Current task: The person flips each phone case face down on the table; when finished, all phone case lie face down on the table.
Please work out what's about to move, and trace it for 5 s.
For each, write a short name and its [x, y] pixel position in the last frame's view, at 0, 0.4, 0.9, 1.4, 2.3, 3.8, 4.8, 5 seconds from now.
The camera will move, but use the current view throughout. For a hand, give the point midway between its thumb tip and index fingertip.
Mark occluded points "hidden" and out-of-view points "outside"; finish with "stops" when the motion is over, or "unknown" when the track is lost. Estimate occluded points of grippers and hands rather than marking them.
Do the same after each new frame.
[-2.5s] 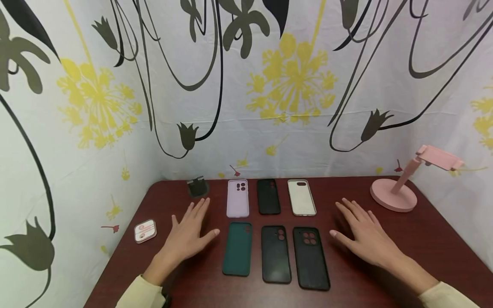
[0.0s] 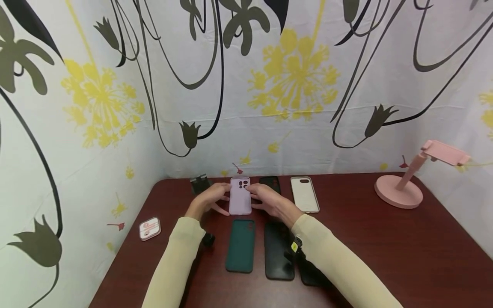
left hand: [236, 186] [237, 184] [235, 181] [236, 178] [248, 182] [238, 185] [238, 194] [238, 193]
right hand: [251, 188] [252, 188] [253, 188] [247, 188] [248, 185] [253, 192] [255, 200] [256, 200]

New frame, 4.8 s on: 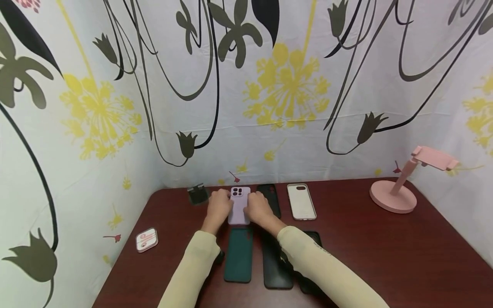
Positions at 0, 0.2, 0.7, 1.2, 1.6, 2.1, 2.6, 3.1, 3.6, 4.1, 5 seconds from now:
black phone case: [271, 198] [271, 198] [265, 206] [268, 202] stops
left hand: [235, 202] [235, 201] [260, 184] [262, 180] [262, 180] [260, 181] [261, 181] [262, 180] [264, 178] [274, 185] [273, 186]
right hand: [252, 207] [253, 207] [266, 189] [278, 188] [277, 193] [280, 195] [279, 195] [276, 195] [273, 192] [277, 192] [282, 193]

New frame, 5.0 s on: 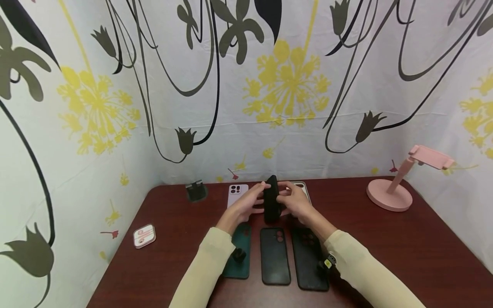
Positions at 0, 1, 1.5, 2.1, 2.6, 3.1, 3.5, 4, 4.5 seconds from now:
left hand: [272, 184] [263, 187] [263, 192] [264, 194] [272, 187] [282, 180] [286, 180] [290, 181] [293, 182]
right hand: [281, 190] [281, 196] [280, 198] [279, 199] [290, 190] [306, 185] [308, 191] stops

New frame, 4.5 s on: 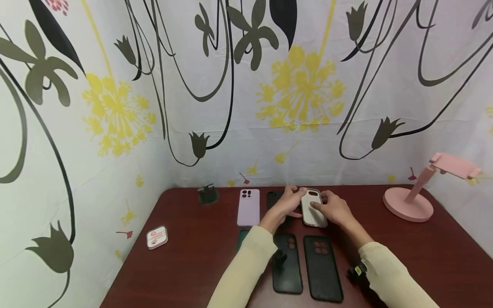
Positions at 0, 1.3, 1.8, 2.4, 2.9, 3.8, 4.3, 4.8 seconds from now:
left hand: [305, 188] [308, 184] [313, 187] [315, 188] [315, 192] [308, 194] [305, 194] [303, 196]

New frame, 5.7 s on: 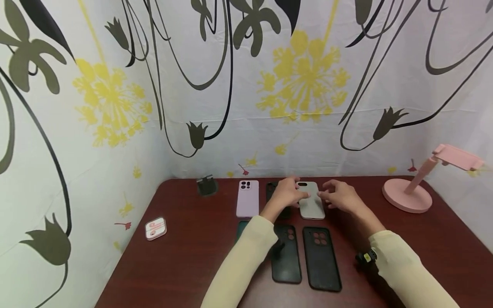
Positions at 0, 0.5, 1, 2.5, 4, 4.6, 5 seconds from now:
dark green phone case: [241, 230] [241, 230] [241, 230] [254, 247] [246, 242] stops
left hand: [310, 186] [297, 184] [259, 201] [249, 232] [250, 230] [246, 230] [240, 230]
right hand: [324, 190] [301, 202] [280, 223] [264, 235] [257, 236] [252, 243] [255, 243]

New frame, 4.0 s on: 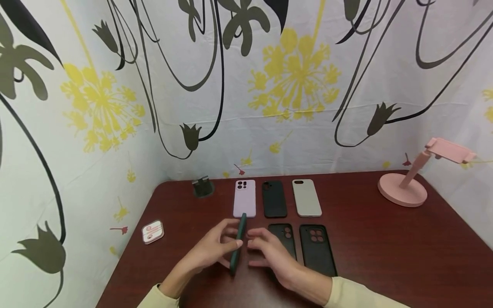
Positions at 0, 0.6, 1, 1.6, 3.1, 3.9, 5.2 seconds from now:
left hand: [246, 230] [242, 230] [236, 231] [235, 233] [236, 240] [245, 228] [278, 235]
right hand: [253, 236] [248, 243] [251, 243] [256, 237] [256, 243] [260, 230] [291, 235]

